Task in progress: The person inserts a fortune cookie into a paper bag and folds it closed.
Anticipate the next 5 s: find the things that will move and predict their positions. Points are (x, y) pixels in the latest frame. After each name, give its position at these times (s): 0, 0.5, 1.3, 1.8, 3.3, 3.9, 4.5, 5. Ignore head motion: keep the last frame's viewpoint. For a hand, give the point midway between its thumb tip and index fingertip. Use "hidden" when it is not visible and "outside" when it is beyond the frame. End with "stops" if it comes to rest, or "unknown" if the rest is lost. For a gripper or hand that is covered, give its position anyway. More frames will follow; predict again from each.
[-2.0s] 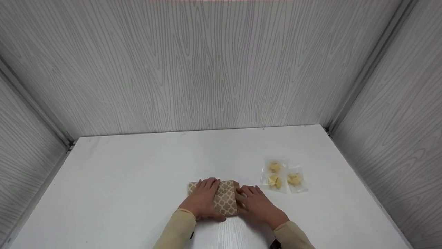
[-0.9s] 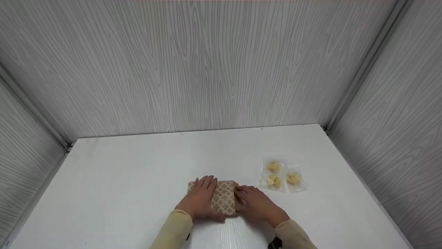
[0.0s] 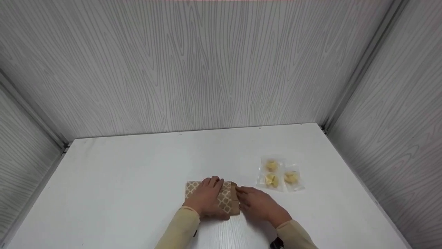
fortune cookie in clear wrapper: (271, 181) (271, 181) (271, 181) (271, 181) (266, 184) (246, 192) (239, 197) (239, 197)
right hand: (234, 194) (234, 193) (234, 198) (234, 198) (265, 179) (243, 189) (234, 192) (241, 191)

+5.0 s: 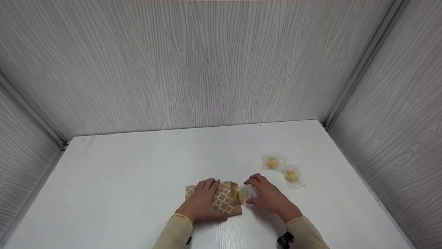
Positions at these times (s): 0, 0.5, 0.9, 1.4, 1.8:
right hand: (241, 189) (231, 187) (234, 189) (228, 191) (226, 188)

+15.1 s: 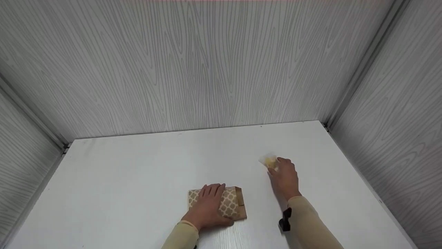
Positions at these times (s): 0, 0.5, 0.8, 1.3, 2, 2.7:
fortune cookie in clear wrapper: (270, 163) (268, 165) (269, 166) (270, 167) (272, 169) (269, 186)
right hand: (271, 160) (269, 163) (269, 164) (269, 162) (272, 164) (268, 179)

